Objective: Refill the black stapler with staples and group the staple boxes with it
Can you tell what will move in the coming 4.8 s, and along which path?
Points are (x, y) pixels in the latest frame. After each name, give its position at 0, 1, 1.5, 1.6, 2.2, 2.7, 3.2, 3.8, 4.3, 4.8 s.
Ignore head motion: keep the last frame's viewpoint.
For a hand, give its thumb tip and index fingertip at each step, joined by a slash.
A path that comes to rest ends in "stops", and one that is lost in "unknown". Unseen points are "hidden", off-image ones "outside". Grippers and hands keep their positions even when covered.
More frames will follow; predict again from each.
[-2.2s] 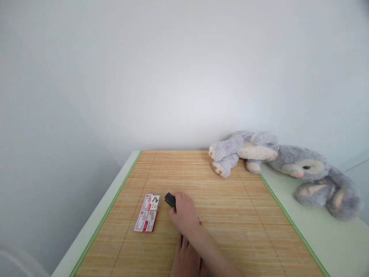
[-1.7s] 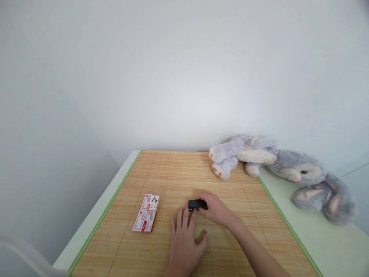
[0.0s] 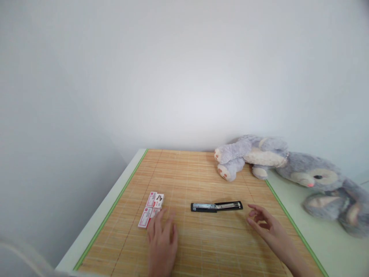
black stapler: (214, 206) (214, 206) (214, 206) (214, 206) (214, 206) (214, 206) (214, 206) (214, 206) (218, 215) (217, 215)
red and white staple box with grey picture: (155, 214) (208, 234) (209, 231) (200, 233) (200, 231) (210, 232) (213, 235) stops
strip of silver staples: hidden hidden (203, 232) (204, 232) (209, 232) (213, 231) hidden hidden (205, 214) (205, 214)
left hand: (173, 225)/(176, 211) (199, 244)/(200, 226) (197, 241)/(197, 228) (197, 241)/(197, 228) (199, 241)/(197, 229) (199, 241)/(197, 229) (209, 247)/(209, 231) (197, 214)/(196, 201) (203, 223)/(203, 212) (203, 223)/(203, 212)
right hand: (249, 219)/(248, 206) (219, 242)/(217, 225) (211, 235)/(209, 230) (202, 235)/(200, 236) (203, 233)/(202, 237) (218, 232)/(220, 238) (218, 243)/(214, 234) (211, 233)/(207, 231) (210, 215)/(207, 215) (215, 220)/(212, 220)

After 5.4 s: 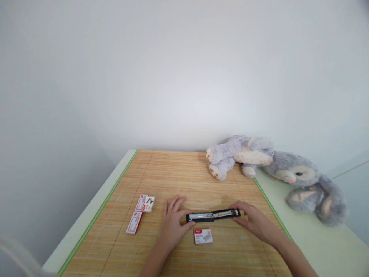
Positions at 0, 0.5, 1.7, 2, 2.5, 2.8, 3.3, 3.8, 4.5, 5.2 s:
black stapler: (211, 216) (202, 216) (215, 217) (212, 224) (209, 226) stops
red and white staple box with grey picture: (203, 236) (203, 236) (193, 238) (195, 234) (202, 235) (201, 240) (201, 240) (201, 240) hidden hidden
white staple box with red border: (134, 222) (134, 222) (134, 222) (134, 222) (134, 222) (140, 225) (150, 230) (198, 234) stops
white staple box with red border: (141, 202) (141, 202) (141, 202) (141, 202) (141, 202) (141, 202) (141, 202) (141, 202) (141, 202) (189, 229)
left hand: (193, 223)/(194, 213) (195, 224)/(196, 213) (189, 252)/(200, 226) (201, 251)/(199, 222) (208, 257)/(204, 218) (159, 215)/(157, 201) (156, 226)/(152, 217) (205, 255)/(203, 221) (142, 207)/(145, 193) (183, 241)/(190, 213)
right hand: (237, 219)/(230, 210) (207, 217)/(204, 209) (211, 212)/(211, 211) (211, 219)/(210, 215) (210, 223)/(208, 215) (214, 222)/(212, 213) (211, 224)/(209, 214) (211, 224)/(208, 216) stops

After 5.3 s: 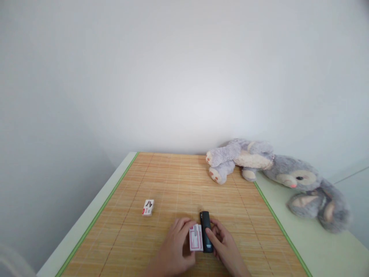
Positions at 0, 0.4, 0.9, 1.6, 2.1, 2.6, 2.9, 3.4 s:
black stapler: (206, 232) (206, 230) (207, 231) (207, 231) (223, 230) (257, 227) stops
white staple box with red border: (200, 239) hidden hidden hidden hidden hidden (246, 236) (245, 235)
white staple box with red border: (194, 236) (199, 236) (199, 236) (199, 236) (216, 230) (253, 232) (250, 232) (249, 231)
small white staple box with stapler picture: (148, 207) (148, 207) (150, 207) (197, 216) (211, 216) (242, 213) stops
left hand: (191, 255)/(199, 225) (202, 258)/(206, 227) (153, 200)/(151, 201) (195, 209)/(193, 210) (216, 230)/(206, 213) (244, 226)/(233, 209) (240, 235)/(237, 210) (245, 239)/(241, 213)

